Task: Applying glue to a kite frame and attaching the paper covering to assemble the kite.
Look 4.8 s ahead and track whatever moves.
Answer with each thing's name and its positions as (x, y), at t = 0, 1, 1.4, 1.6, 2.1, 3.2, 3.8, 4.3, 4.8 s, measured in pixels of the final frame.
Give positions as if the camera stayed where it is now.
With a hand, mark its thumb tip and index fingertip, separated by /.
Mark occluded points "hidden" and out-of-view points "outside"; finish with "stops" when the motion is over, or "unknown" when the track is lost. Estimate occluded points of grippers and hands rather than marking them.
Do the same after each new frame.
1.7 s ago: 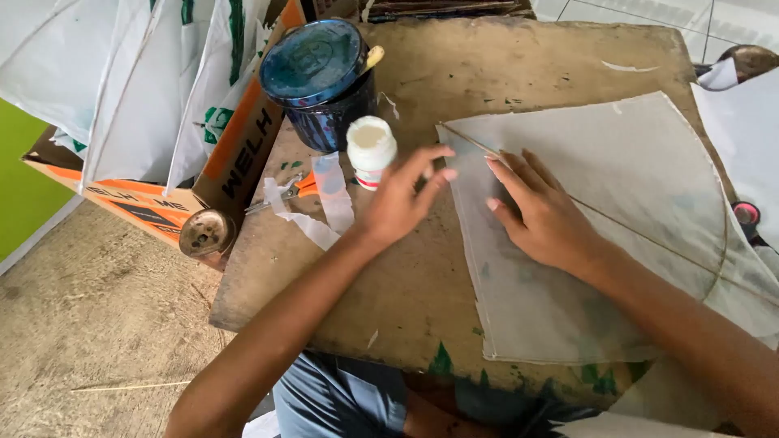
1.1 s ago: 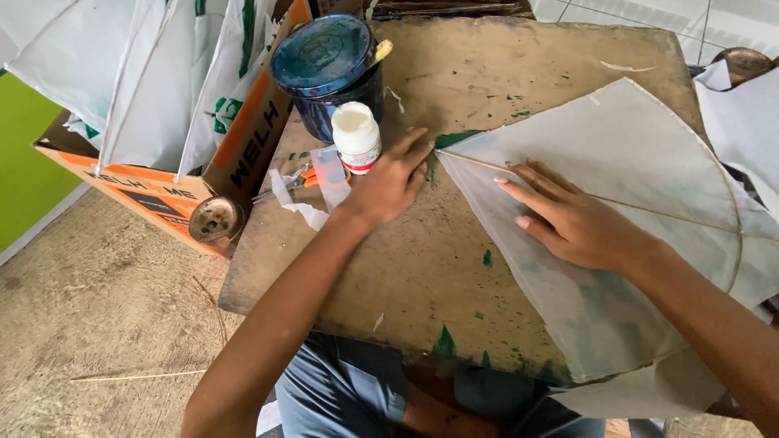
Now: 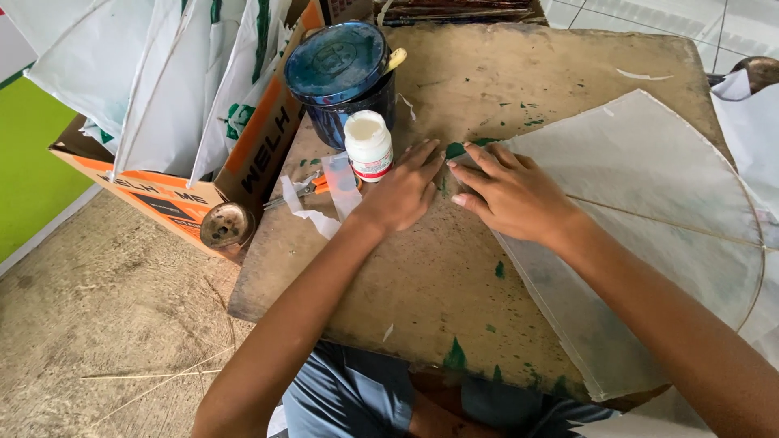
white paper kite with bamboo frame: (645, 219) (652, 219) (652, 221) (649, 220) (647, 219) (668, 248) (673, 240) (667, 234) (662, 229)
left hand: (433, 182)/(445, 159) (437, 182)/(452, 160) (439, 181)/(452, 161) (438, 182)/(451, 162) (438, 183)/(451, 162) (453, 173)/(458, 149) (468, 214)/(486, 188) (467, 223)/(488, 202) (466, 221)/(489, 200)
right hand: (458, 200)/(453, 168) (460, 206)/(454, 172) (476, 233)/(475, 200) (486, 228)/(478, 192) (463, 234)/(461, 186) (509, 291)/(505, 226) (491, 272)/(480, 217) (503, 266)/(494, 209) (482, 280)/(491, 226)

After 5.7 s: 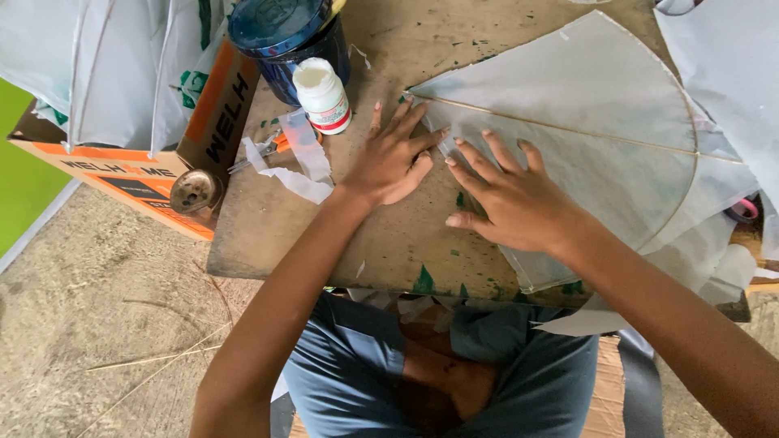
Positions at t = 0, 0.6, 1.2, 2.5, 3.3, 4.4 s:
white glue bottle with red label: (323, 96) (323, 96) (323, 96) (323, 95) (380, 128) (388, 133)
left hand: (431, 155)/(446, 132) (437, 153)/(447, 132) (443, 125)/(455, 105) (277, 82)/(299, 74) (350, 75)/(373, 94) (359, 88)/(381, 95)
right hand: (452, 220)/(451, 160) (484, 283)/(471, 215) (490, 238)/(486, 178) (337, 118)/(298, 67) (371, 180)/(384, 150) (370, 182)/(396, 158)

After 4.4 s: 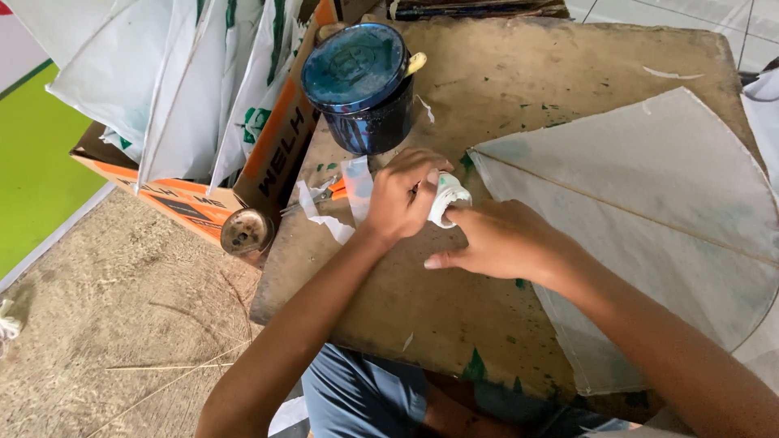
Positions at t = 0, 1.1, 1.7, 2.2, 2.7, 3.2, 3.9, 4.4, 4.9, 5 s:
white paper kite with bamboo frame: (651, 221) (651, 221) (651, 221) (651, 221) (662, 221) (660, 215) (659, 206) stops
white glue bottle with red label: (446, 197) (442, 194) (401, 172) stops
left hand: (431, 166)/(450, 170) (422, 163)/(447, 167) (359, 157)/(370, 109) (466, 214)/(475, 201) (534, 269)/(552, 222) (547, 274)/(551, 224) (553, 279)/(557, 247) (541, 295)/(546, 279) (555, 294)/(545, 271) (534, 283)/(557, 262)
right hand: (428, 258)/(453, 228) (437, 248)/(440, 214) (485, 216)/(442, 168) (560, 319)/(537, 246) (544, 368)/(545, 312) outside/(573, 364) (572, 433)/(577, 360) (550, 433)/(574, 361) outside/(607, 384) (599, 421)/(607, 368)

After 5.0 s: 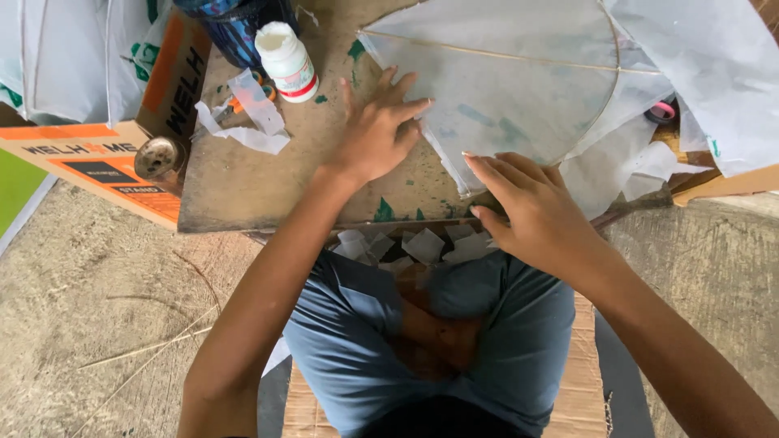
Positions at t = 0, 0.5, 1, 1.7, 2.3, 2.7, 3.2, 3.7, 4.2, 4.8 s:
white paper kite with bamboo frame: (525, 58) (521, 57) (497, 65) (485, 17) (486, 13) (482, 13) (483, 14) (483, 13) (483, 15) (476, 18)
left hand: (416, 125)/(433, 105) (404, 114)/(432, 101) (378, 91)/(403, 79) (438, 119)/(447, 93) (505, 96)/(503, 99) (511, 110)/(511, 94) (508, 103)/(514, 101) (514, 113)/(518, 100) (512, 108)/(515, 104) (510, 105)/(514, 98)
right hand: (479, 210)/(469, 157) (491, 182)/(450, 165) (469, 202)/(453, 180) (546, 145)/(526, 81) (552, 133)/(546, 78) (552, 125)/(547, 78) (545, 123)/(545, 80) (552, 108)/(543, 80) (546, 118)/(540, 83) (558, 115)/(558, 76)

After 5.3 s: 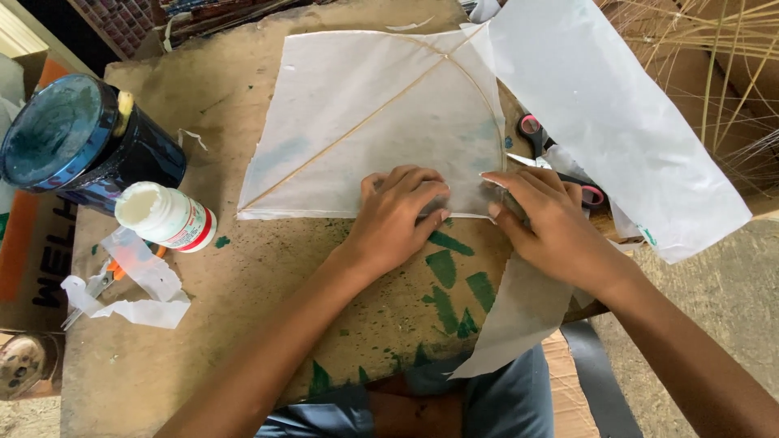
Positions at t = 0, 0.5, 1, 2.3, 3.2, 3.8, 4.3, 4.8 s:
white paper kite with bamboo frame: (385, 106) (381, 108) (378, 109) (370, 111) (371, 109) (376, 108) (368, 110) (363, 110)
left hand: (440, 211)/(448, 197) (422, 204)/(426, 172) (403, 220)/(406, 200) (358, 221)/(361, 197) (348, 200)/(360, 182) (351, 207)/(350, 176) (326, 226)/(330, 201) (320, 209)/(329, 190)
right hand: (489, 212)/(481, 182) (480, 214)/(475, 169) (452, 214)/(444, 175) (447, 195)/(435, 166) (408, 204)/(399, 165) (408, 203)/(400, 162) (400, 204)/(383, 178) (352, 207)/(332, 172)

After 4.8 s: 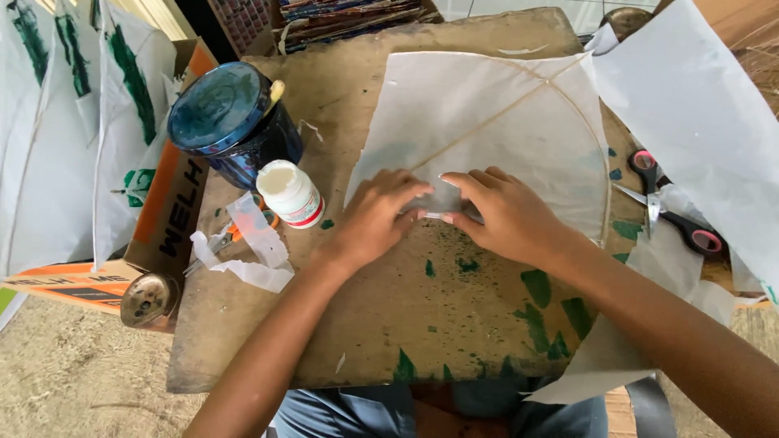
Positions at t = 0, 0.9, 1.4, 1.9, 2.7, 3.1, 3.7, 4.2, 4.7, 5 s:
white paper kite with bamboo frame: (482, 125) (471, 127) (460, 120) (462, 118) (457, 121) (452, 125) (448, 133) (452, 130) (456, 123) (457, 120)
left hand: (421, 211)/(434, 194) (401, 224)/(407, 221) (418, 232)/(411, 224) (416, 235)/(411, 227) (404, 245)/(414, 219) (378, 264)/(390, 248) (377, 259)/(379, 230) (379, 260)/(373, 237) (384, 245)/(380, 223) (384, 241)/(382, 214)
right hand: (452, 214)/(439, 179) (468, 220)/(457, 182) (457, 221)/(447, 185) (451, 220)/(445, 183) (453, 215)/(443, 183) (445, 228)/(432, 198) (417, 242)/(396, 197) (412, 236)/(395, 185) (408, 235)/(395, 174) (414, 221)/(406, 170)

